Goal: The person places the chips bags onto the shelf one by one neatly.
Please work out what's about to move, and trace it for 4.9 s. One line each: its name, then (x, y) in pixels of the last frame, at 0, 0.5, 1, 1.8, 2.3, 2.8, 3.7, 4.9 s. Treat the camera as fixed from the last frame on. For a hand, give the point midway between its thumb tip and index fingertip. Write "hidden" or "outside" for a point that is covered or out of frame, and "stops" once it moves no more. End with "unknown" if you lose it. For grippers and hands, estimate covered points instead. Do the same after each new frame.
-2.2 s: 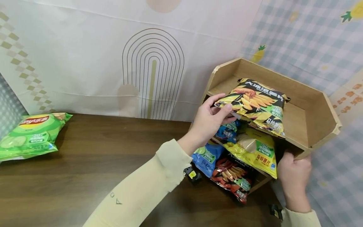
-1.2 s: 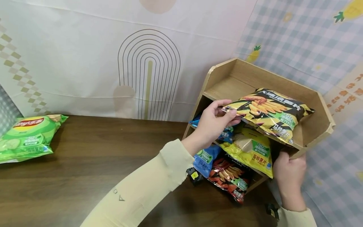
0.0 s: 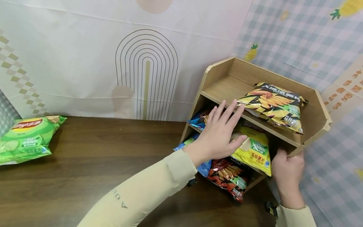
green Lay's chips bag: (27, 139) (27, 139) (27, 139) (27, 139) (27, 139) (27, 139) (31, 139) (65, 157)
left hand: (246, 121) (230, 127) (168, 147) (117, 155) (93, 149) (64, 141) (40, 143) (84, 156)

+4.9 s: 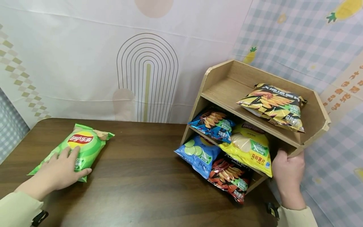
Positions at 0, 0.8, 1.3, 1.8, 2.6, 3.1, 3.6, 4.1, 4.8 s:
green Lay's chips bag: (74, 153) (92, 155) (90, 157) (88, 158) (90, 157) (95, 155) (106, 151) (122, 145) (159, 134)
left hand: (86, 158) (87, 152) (78, 159) (81, 160) (86, 162) (90, 157) (97, 154) (114, 149) (150, 139)

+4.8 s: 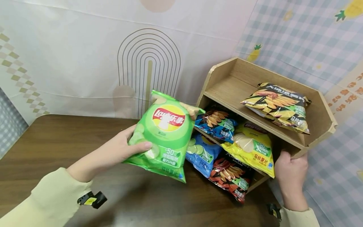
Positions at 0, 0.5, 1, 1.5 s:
green Lay's chips bag: (163, 136) (196, 115) (221, 93) hidden
left hand: (152, 139) (183, 120) (207, 97) unknown

